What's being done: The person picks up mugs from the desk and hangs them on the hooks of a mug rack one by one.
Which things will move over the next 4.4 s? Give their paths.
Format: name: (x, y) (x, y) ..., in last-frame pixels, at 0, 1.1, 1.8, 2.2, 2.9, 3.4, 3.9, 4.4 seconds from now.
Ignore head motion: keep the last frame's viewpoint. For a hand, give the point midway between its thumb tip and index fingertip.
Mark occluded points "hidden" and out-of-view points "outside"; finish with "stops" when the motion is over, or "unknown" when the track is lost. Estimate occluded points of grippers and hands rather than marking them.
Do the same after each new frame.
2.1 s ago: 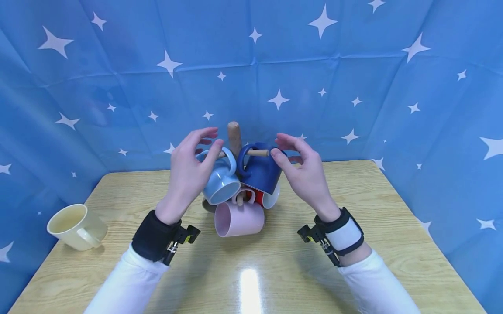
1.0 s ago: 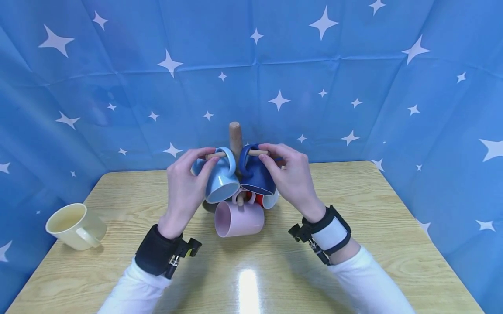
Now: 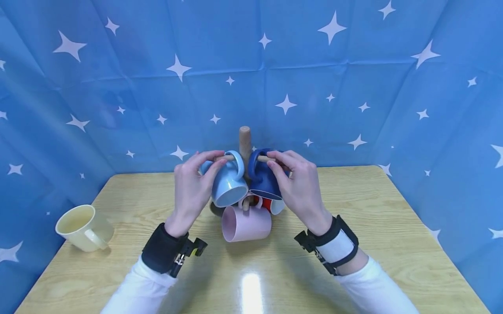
left hand: (225, 157) (231, 145) (233, 140) (231, 139) (259, 172) (260, 172) (258, 172) (252, 172)
right hand: (266, 158) (260, 168) (249, 174) (268, 159) (274, 135) (271, 138) (276, 140) (279, 144)

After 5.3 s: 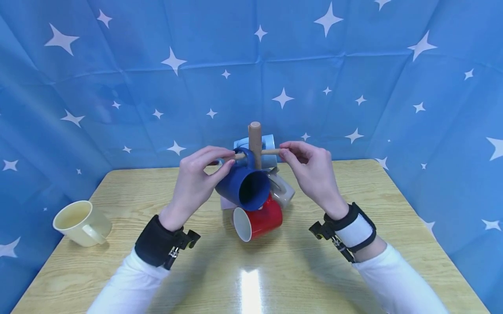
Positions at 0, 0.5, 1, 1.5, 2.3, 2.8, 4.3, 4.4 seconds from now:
left hand: (233, 159) (229, 152) (224, 144) (221, 138) (220, 137) (198, 150) (116, 186) (113, 188)
right hand: (279, 151) (276, 157) (267, 162) (256, 165) (248, 169) (272, 168) (298, 177) (298, 178)

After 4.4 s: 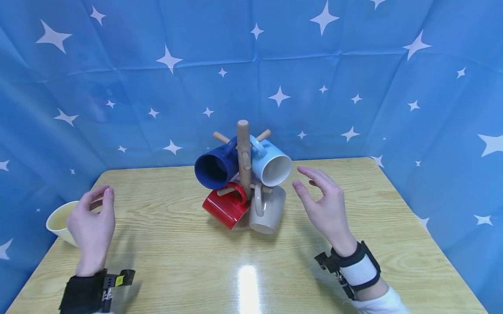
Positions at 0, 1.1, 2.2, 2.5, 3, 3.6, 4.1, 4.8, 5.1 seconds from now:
pale yellow mug: (72, 223) (77, 223) (87, 218) (104, 211) (130, 201) (152, 202) (154, 195) (206, 202) (227, 201)
left hand: (109, 188) (75, 220) (95, 228) (113, 223) (135, 213) (132, 204) (122, 201) (179, 196) (204, 189)
right hand: (295, 176) (294, 177) (293, 177) (293, 177) (291, 178) (287, 180) (271, 190) (250, 199) (251, 197)

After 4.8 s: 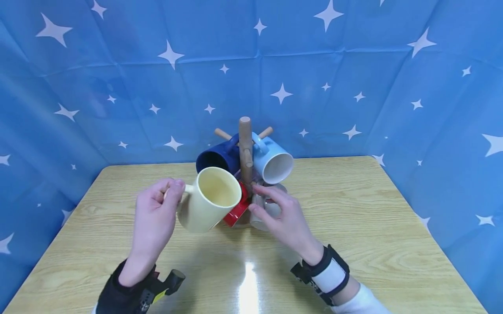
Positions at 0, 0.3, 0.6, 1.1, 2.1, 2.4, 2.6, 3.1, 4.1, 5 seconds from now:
pale yellow mug: (209, 200) (228, 199) (233, 198) (237, 201) (242, 205) (244, 202) (245, 202) (250, 198) (251, 194) (252, 188)
left hand: (180, 193) (205, 186) (211, 183) (222, 184) (250, 181) (239, 151) (232, 133) (247, 118) (250, 125) (250, 124)
right hand: (251, 197) (252, 195) (248, 203) (248, 199) (252, 201) (254, 200) (255, 200) (260, 194) (262, 189) (264, 182)

